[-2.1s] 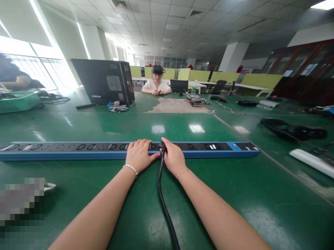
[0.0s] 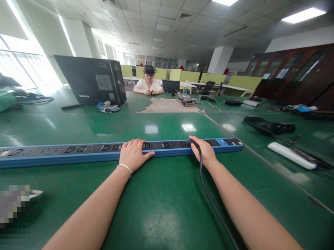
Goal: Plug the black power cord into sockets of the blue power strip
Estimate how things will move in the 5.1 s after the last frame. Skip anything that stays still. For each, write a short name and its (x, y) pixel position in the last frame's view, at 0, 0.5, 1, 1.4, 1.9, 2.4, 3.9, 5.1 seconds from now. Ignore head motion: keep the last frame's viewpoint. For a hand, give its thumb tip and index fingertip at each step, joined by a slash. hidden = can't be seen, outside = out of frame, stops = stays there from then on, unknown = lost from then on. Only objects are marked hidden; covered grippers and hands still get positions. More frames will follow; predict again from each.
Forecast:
black power cord: (205, 187) (204, 188) (203, 187) (203, 185) (203, 186) (203, 185) (237, 186) (232, 186)
right hand: (192, 144)/(188, 137) (192, 142)/(189, 137) (191, 143)/(190, 136) (191, 142)/(191, 137) (190, 141)/(190, 137) (191, 141)/(190, 137) (218, 136)/(215, 135) (214, 139)/(212, 135)

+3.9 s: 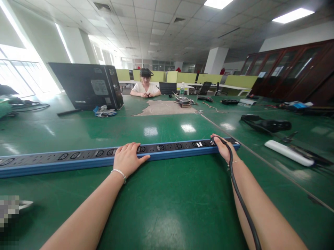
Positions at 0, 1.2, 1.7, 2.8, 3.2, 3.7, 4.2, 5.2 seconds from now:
black power cord: (236, 187) (231, 187) (232, 188) (230, 186) (230, 186) (245, 188) (243, 187) (242, 188)
right hand: (214, 136)/(211, 135) (210, 139)/(208, 135) (211, 141)/(210, 137) (212, 142)/(211, 138) (213, 139)/(211, 137) (225, 137)/(221, 135) (220, 138)/(217, 137) (218, 140)/(217, 138)

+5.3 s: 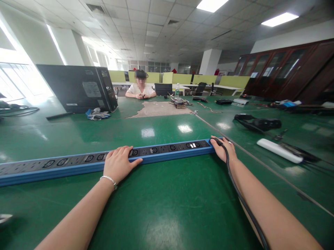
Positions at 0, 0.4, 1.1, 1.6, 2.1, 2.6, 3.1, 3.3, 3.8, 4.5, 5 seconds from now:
black power cord: (236, 187) (233, 186) (236, 186) (249, 187) (241, 186) (233, 186) (229, 185) (229, 185) (225, 187) (225, 187) (223, 191)
right hand: (213, 140)/(211, 137) (213, 140)/(212, 138) (219, 137)/(215, 137) (233, 137)/(227, 136) unknown

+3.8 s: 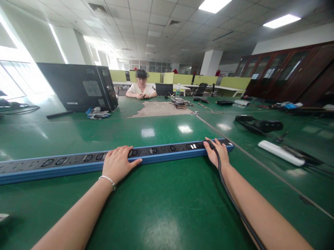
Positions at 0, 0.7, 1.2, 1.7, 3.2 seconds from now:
black power cord: (226, 189) (226, 189) (223, 193) (230, 190) (198, 194)
right hand: (206, 143)/(205, 139) (206, 144)/(207, 138) (206, 143)/(205, 139) (210, 136)/(205, 136) (181, 146)/(183, 140)

